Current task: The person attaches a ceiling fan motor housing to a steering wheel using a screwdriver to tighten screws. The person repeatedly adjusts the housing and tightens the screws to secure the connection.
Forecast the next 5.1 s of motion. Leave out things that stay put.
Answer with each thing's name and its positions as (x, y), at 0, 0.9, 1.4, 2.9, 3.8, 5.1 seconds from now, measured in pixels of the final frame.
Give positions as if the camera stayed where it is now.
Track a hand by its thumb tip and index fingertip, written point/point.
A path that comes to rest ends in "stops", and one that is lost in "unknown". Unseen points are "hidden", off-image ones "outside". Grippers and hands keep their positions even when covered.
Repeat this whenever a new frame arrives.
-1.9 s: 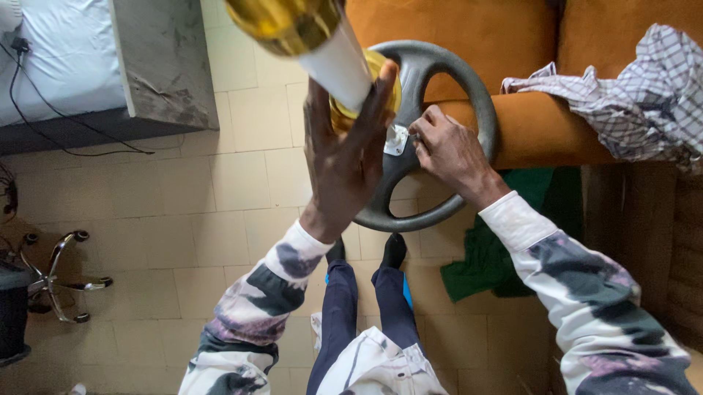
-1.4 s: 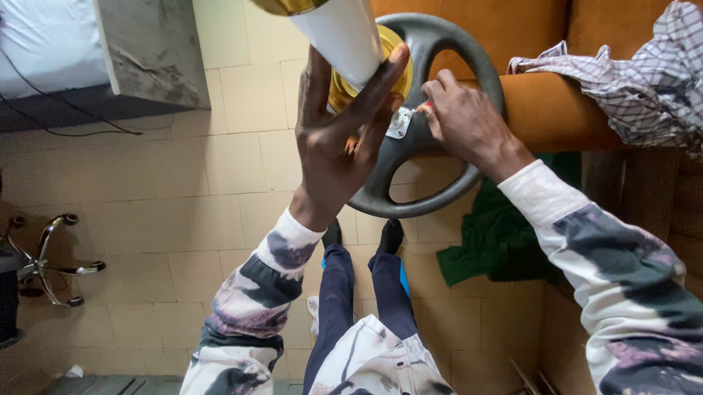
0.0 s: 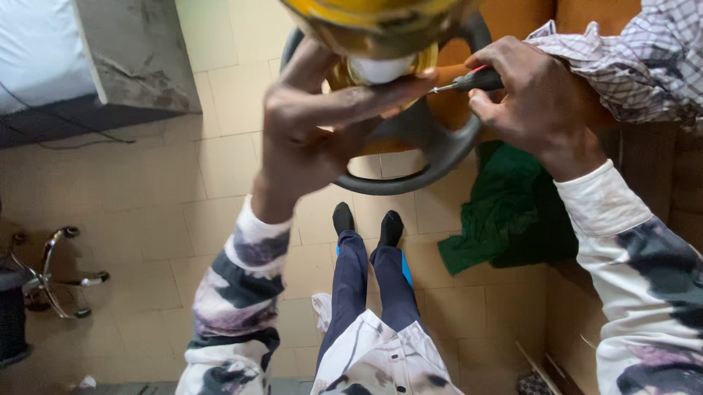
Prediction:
white and gold fan pole: (379, 38) (313, 16) (303, 84) outside (361, 34) (359, 85)
dark grey steering-wheel-shaped base: (384, 88) (401, 97) (405, 100) (399, 108) (400, 105) (413, 99)
red and black screwdriver: (475, 80) (427, 67) (436, 73) hidden hidden hidden
left hand: (402, 117)/(417, 87) (388, 101)/(395, 72) (366, 148)/(372, 129) (390, 113)/(390, 94) (394, 121)/(391, 104) (368, 138)/(372, 117)
right hand: (475, 90)/(480, 68) (421, 78)/(424, 46) (430, 84)/(433, 54) (402, 113)/(396, 80) (422, 99)/(405, 58) (406, 108)/(409, 79)

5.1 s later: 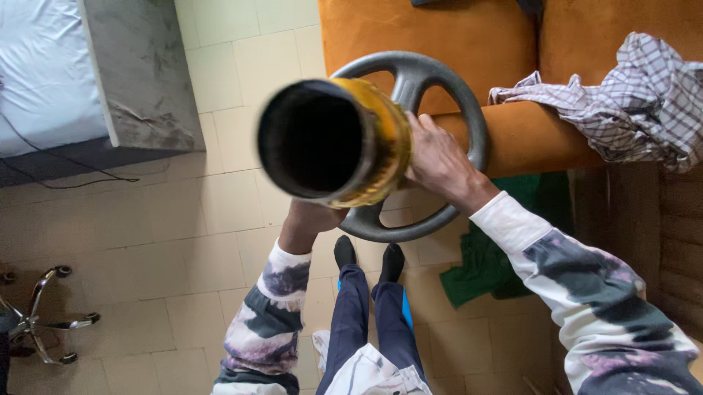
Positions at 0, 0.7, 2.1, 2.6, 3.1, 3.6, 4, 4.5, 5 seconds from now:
white and gold fan pole: (351, 143) (302, 131) (299, 109) (311, 107) (316, 97) (323, 120) (344, 116) (330, 101) (340, 102)
dark grey steering-wheel-shaped base: (402, 147) (386, 158) (363, 164) (363, 159) (364, 159) (376, 158) (389, 159) (382, 159) (379, 162)
red and black screwdriver: hidden hidden hidden hidden (409, 141) (428, 134) (446, 143) (401, 118) (400, 120)
left hand: (361, 188)/(364, 171) (356, 202)/(354, 156) (349, 156)/(327, 127) (353, 154)/(331, 125) (354, 147)/(329, 116) (367, 164)/(350, 132) (366, 168)/(371, 127) (375, 153)/(354, 108) (373, 153)/(362, 118)
right hand: (395, 160)/(397, 136) (405, 151)/(394, 135) (388, 142)/(381, 125) (389, 141)/(373, 125) (397, 147)/(400, 131) (422, 139)/(427, 113) (443, 150)/(448, 126) (399, 128)/(394, 103) (391, 127)/(389, 98)

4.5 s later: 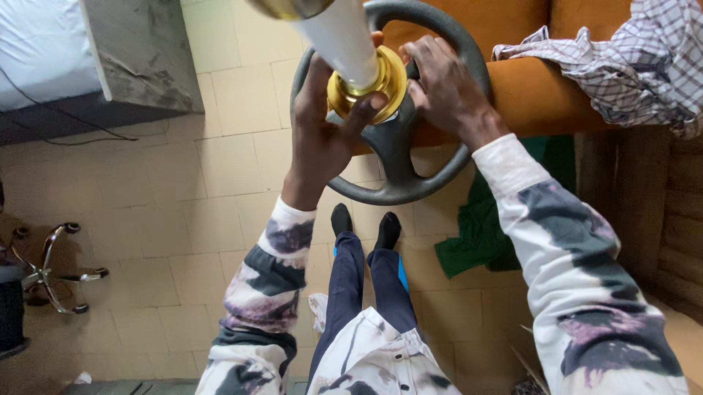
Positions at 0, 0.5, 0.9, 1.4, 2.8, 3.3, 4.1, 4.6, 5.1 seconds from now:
white and gold fan pole: (335, 33) (346, 35) (340, 39) (340, 48) (359, 53) (365, 55) stops
left hand: (383, 95)/(361, 43) (381, 96)/(370, 56) (382, 100)/(368, 59) (375, 102)/(364, 58) (388, 104)/(376, 70) (387, 106)/(372, 64) (392, 106)/(376, 74) stops
right hand: (410, 82)/(405, 52) (400, 82)/(399, 47) (390, 83)/(390, 64) (376, 72)/(386, 54) (385, 89)/(384, 54) (395, 97)/(400, 67) (378, 81)/(374, 51) (382, 85)/(372, 54) (382, 96)/(373, 71)

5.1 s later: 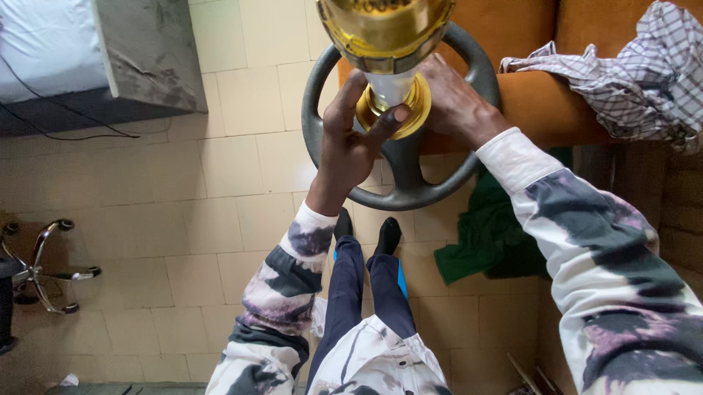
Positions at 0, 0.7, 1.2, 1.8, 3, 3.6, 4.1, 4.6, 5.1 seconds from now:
white and gold fan pole: (390, 61) (397, 60) (396, 60) (392, 59) (392, 56) (406, 58) (411, 60) stops
dark grey steering-wheel-shaped base: (401, 114) (401, 112) (402, 115) (403, 112) (400, 119) (388, 127) stops
left hand: (411, 113)/(398, 82) (412, 112)/(395, 75) (414, 113)/(400, 77) (410, 112)/(389, 67) (407, 114)/(389, 67) (409, 117)/(391, 61) stops
right hand: (395, 102)/(387, 78) (396, 103)/(391, 77) (408, 85)/(416, 58) (452, 108)/(457, 86) (421, 121)/(416, 100) (425, 116)/(434, 90) (420, 125)/(416, 100) (422, 114)/(436, 83) (421, 121)/(436, 100)

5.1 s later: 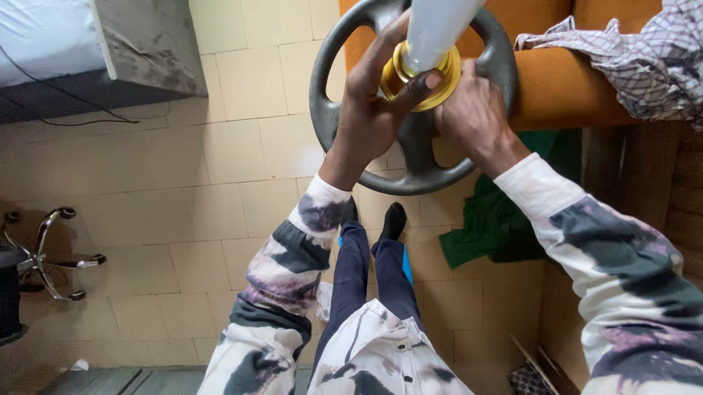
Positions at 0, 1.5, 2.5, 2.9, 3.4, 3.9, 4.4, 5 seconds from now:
white and gold fan pole: (439, 22) (446, 23) (398, 1) (375, 11) (422, 18) (412, 34) (406, 25) (418, 37)
dark grey steering-wheel-shaped base: (414, 95) (420, 87) (449, 95) (442, 90) (443, 83) (440, 84) (432, 92) (421, 100)
red and black screwdriver: hidden (476, 82) (502, 104) (489, 103) (496, 82) (463, 69) (451, 70) hidden
left hand: (437, 88)/(419, 24) (443, 81)/(420, 21) (418, 80)/(428, 5) (419, 71)/(403, 29) (427, 65)/(433, 15) (421, 86)/(424, 42) (426, 81)/(420, 35) (429, 87)/(421, 30)
right hand: (436, 96)/(452, 73) (464, 79)/(477, 71) (499, 93)/(518, 82) (484, 90)/(501, 80) (490, 82)/(509, 72) (452, 75)/(464, 61) (441, 78)/(450, 64) (432, 90)/(422, 62)

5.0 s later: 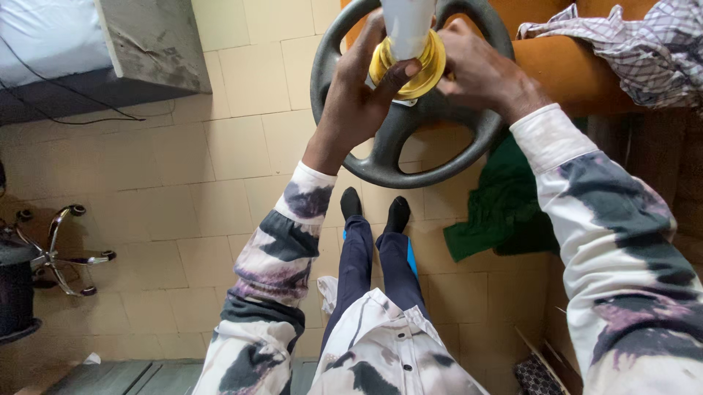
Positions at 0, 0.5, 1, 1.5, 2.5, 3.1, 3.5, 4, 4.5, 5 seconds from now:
right hand: (429, 80)/(418, 52) (415, 76)/(426, 36) (423, 71)/(432, 44) (424, 70)/(427, 37) (438, 63)/(448, 33) (425, 69)/(444, 34) (430, 67)/(431, 31) (429, 66)/(436, 22) (433, 71)/(437, 25) (429, 70)/(431, 39)

